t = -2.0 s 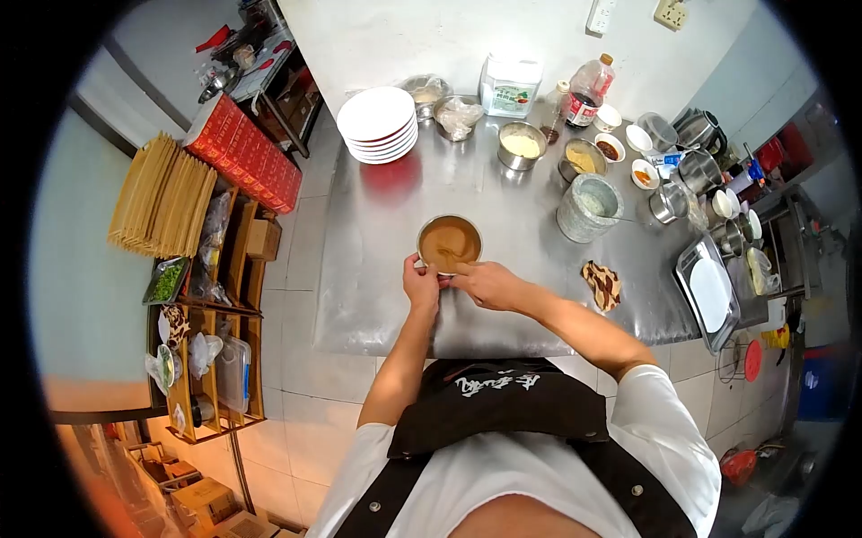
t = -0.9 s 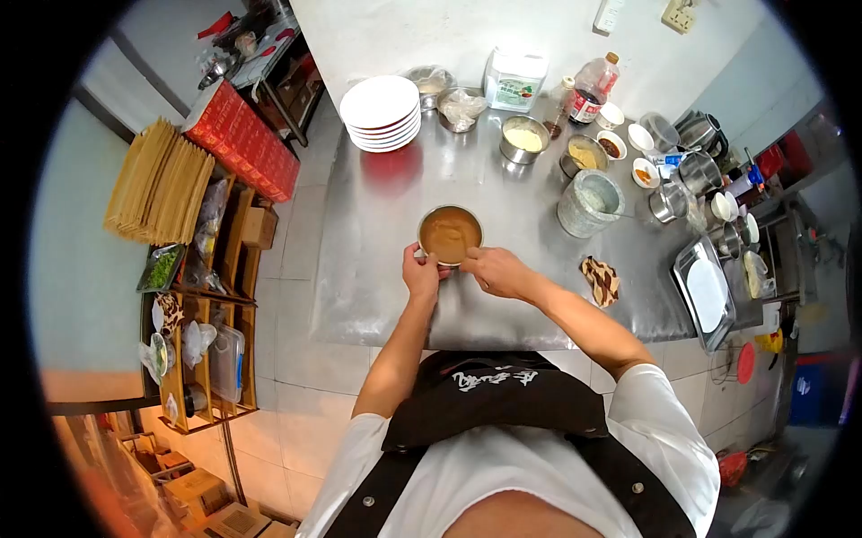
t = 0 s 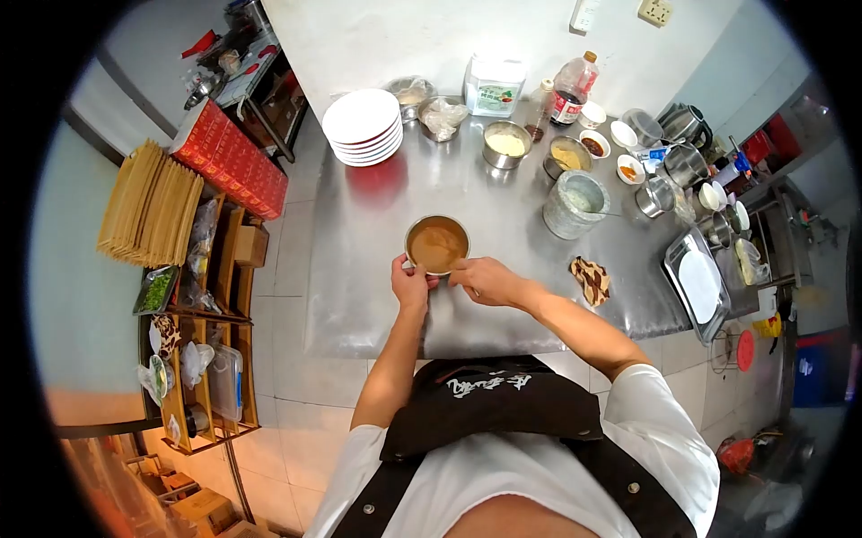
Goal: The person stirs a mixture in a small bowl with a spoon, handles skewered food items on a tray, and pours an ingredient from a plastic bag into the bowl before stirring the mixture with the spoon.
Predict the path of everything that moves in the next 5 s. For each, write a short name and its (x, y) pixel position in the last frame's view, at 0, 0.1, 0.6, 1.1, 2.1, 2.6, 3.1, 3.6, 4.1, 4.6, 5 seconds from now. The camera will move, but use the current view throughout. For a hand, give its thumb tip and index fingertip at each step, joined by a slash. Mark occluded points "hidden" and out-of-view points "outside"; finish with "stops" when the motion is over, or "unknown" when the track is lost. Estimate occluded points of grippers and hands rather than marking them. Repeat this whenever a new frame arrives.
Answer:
small steel bowl of brown sauce: (436, 245) (436, 245) (433, 244) (387, 249) (377, 253) stops
long metal spoon: (455, 266) (451, 265) (448, 267) (368, 287) stops
stack of red and white bowls: (364, 128) (364, 128) (364, 128) (364, 128) (363, 123) (347, 114) (346, 123) stops
steel bowl of chopped nuts: (440, 120) (440, 120) (440, 120) (440, 120) (440, 120) (440, 120) (436, 145) (429, 164) stops
clear plastic wrap: (444, 114) (444, 114) (444, 114) (444, 114) (444, 114) (444, 114) (438, 138) (443, 162) (442, 145) (441, 169) (438, 164)
left hand: (422, 262)/(411, 256) (423, 262)/(411, 256) (417, 261)/(406, 253) (367, 261)/(359, 251) (321, 141)/(325, 161) (299, 120)/(312, 131) (376, 147)/(379, 151) (433, 172)/(421, 164) (423, 150)/(420, 148) (435, 148)/(441, 129) (419, 168)/(411, 158)
right hand: (468, 286)/(458, 286) (463, 283)/(453, 283) (457, 285)/(443, 281) (438, 278)/(418, 262) (392, 140)/(393, 141) (389, 127)/(389, 115) (435, 159)/(430, 154) (453, 157)/(455, 157) (456, 126)/(458, 118) (447, 168)/(445, 149) (473, 159)/(468, 150)

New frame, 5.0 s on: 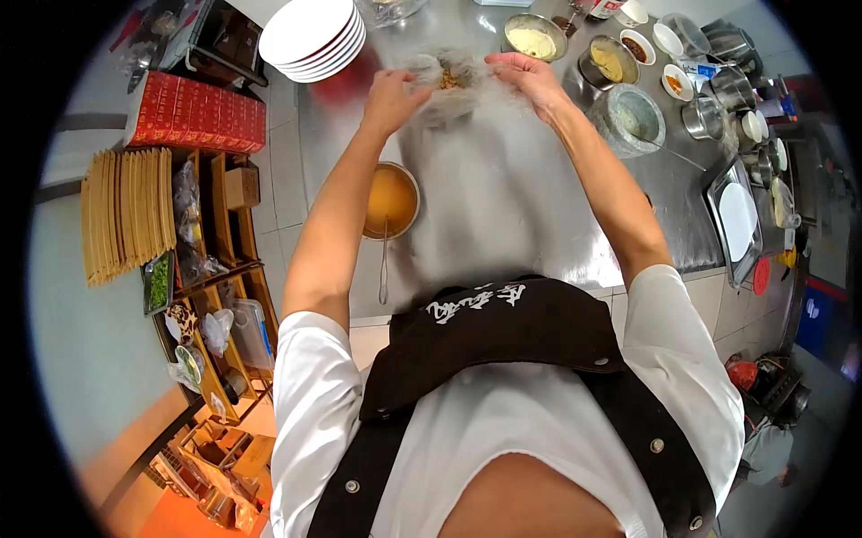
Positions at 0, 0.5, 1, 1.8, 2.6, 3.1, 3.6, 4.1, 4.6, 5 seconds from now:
steel bowl of chopped nuts: (448, 86) (448, 86) (448, 86) (448, 86) (444, 78) (444, 81) (446, 77) (442, 53) stops
steel bowl of sesame seeds: (393, 7) (393, 7) (393, 7) (393, 7) (393, 7) (393, 7) outside outside (500, 89) (496, 150)
clear plastic wrap: (451, 81) (440, 93) (440, 93) (440, 93) (444, 65) (441, 74) (437, 69) (431, 49) (421, 57) (421, 57)
clear plastic wrap: (391, 11) (391, 11) (391, 11) (391, 11) (391, 11) (391, 11) outside outside (487, 102) (509, 163)
left hand: (425, 89)/(411, 75) (354, 112)/(361, 100) (308, 195)/(319, 181) (405, 124)/(409, 119) (425, 101)/(409, 47) (428, 121)/(396, 61) (444, 104)/(426, 44) (442, 73)/(407, 26) (416, 77)/(416, 81) (488, 146)/(480, 128)
right hand: (501, 74)/(492, 60) (455, 221)/(419, 193) (521, 353)/(484, 339) (531, 114)/(527, 91) (488, 60)/(480, 43) (491, 42)/(484, 29) outside outside (547, 89)/(534, 81) (527, 143)/(525, 123)

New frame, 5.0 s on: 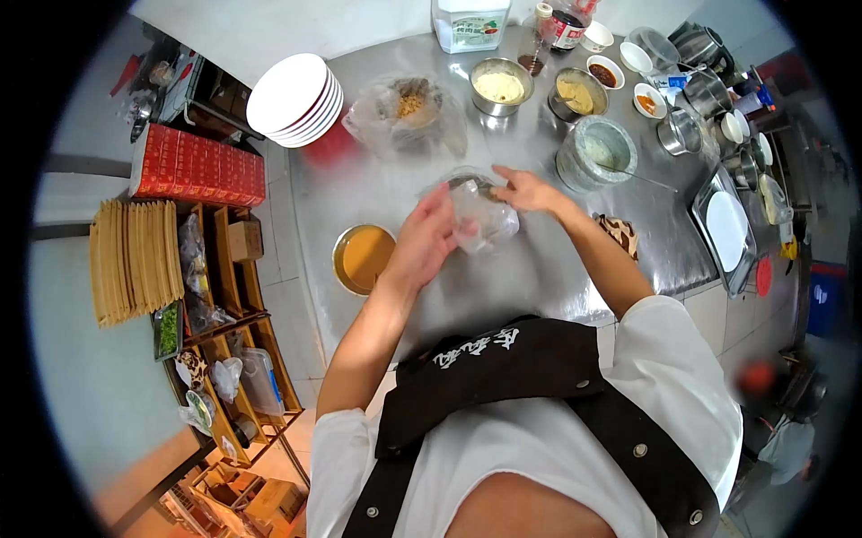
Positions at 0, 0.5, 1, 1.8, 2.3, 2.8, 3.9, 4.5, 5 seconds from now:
long metal spoon: hidden hidden hidden hidden hidden hidden (381, 261) (390, 282) (403, 282)
steel bowl of chopped nuts: (411, 108) (411, 108) (411, 108) (411, 104) (405, 125) (400, 111) (391, 125) stops
steel bowl of sesame seeds: (471, 202) (468, 217) (469, 217) (482, 138) (408, 48) (400, 62) (385, 87) stops
clear plastic wrap: (401, 117) (401, 117) (401, 117) (388, 107) (391, 117) (379, 105) (385, 132) stops
clear plastic wrap: (480, 215) (484, 188) (482, 172) (491, 103) (426, 27) (412, 38) (408, 78) stops
left hand: (451, 206)/(447, 187) (450, 193)/(435, 164) (435, 212)/(440, 179) (413, 147)/(408, 123) (388, 152)/(383, 141) (385, 138)/(379, 126) (353, 322)/(352, 314) (360, 299)/(355, 299) (360, 297)/(354, 298)
right hand: (497, 193)/(496, 172) (513, 192)/(504, 177) (504, 167)/(501, 146) (518, 129)/(517, 126) (436, 42)/(444, 47) (425, 53)/(436, 33) (372, 266)/(382, 266) (375, 292)/(380, 299) (390, 293)/(395, 285)

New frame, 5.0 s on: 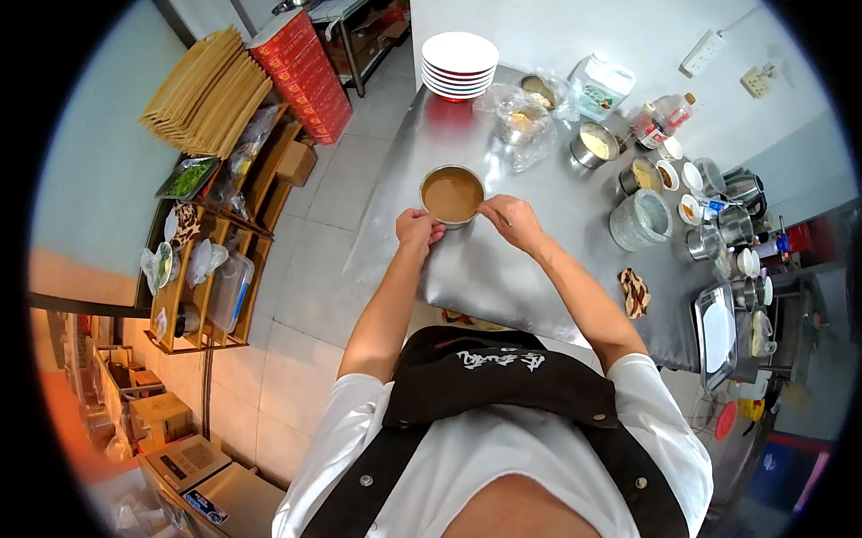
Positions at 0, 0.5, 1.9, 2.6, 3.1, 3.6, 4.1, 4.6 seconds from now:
long metal spoon: (490, 211) (492, 200) (470, 216) (496, 188) (471, 200) (465, 215) (488, 201) (480, 172)
right hand: (483, 207)/(486, 207) (501, 185)/(487, 197) (474, 232)/(471, 221) (504, 180)/(493, 185) (483, 229)/(477, 217) (466, 229)/(466, 220) (493, 187)/(481, 197) (494, 199)/(492, 190)

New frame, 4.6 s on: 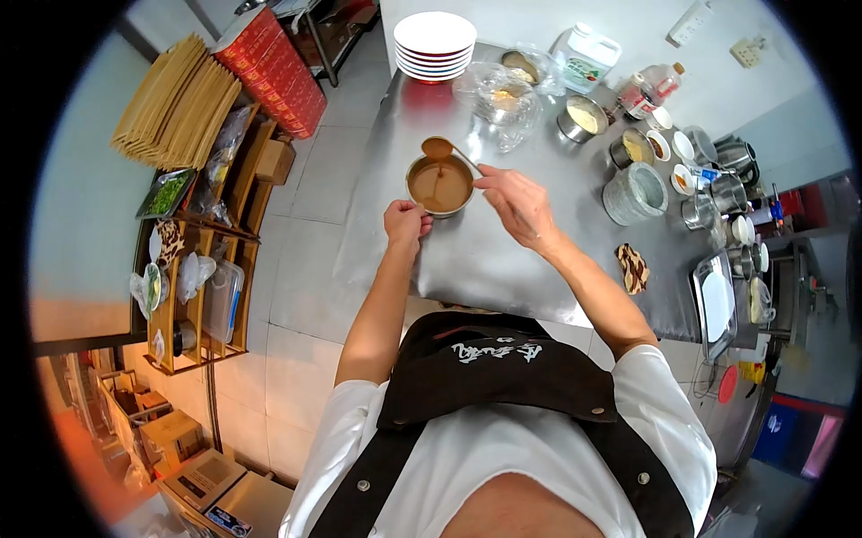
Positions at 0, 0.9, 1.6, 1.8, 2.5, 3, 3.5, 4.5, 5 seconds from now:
long metal spoon: (470, 163) (482, 178) (487, 191) (483, 176) (449, 221) (479, 201) (480, 177) (468, 210) (479, 179)
right hand: (487, 191)/(484, 182) (492, 162)/(478, 177) (487, 178)/(475, 187) (499, 161)/(484, 171) (453, 237)/(451, 227) (470, 193)/(467, 201) (485, 188)/(482, 179) (468, 212)/(467, 209) (484, 178)/(478, 182)

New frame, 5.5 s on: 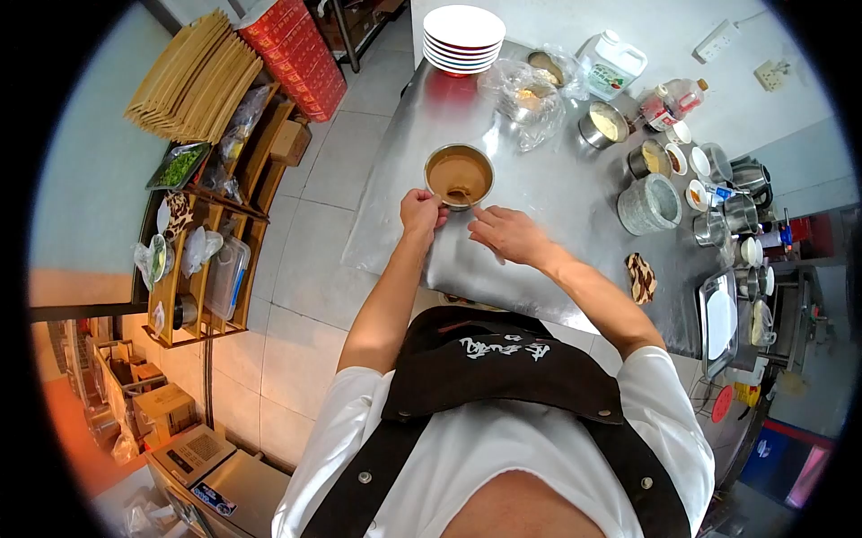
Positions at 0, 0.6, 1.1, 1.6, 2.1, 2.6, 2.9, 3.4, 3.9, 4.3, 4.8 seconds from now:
long metal spoon: (478, 218) (485, 203) (503, 173) (478, 220) (483, 206) (481, 204) (470, 200) (478, 200) stops
right hand: (478, 238)/(480, 229) (485, 205)/(489, 204) (507, 183)/(504, 173) (476, 239)/(479, 229) (486, 226)/(488, 220) (488, 228)/(488, 221) (476, 216)/(474, 210) (483, 219)/(479, 211) (483, 225)/(479, 216) (483, 215)/(483, 211) (479, 227)/(477, 218)

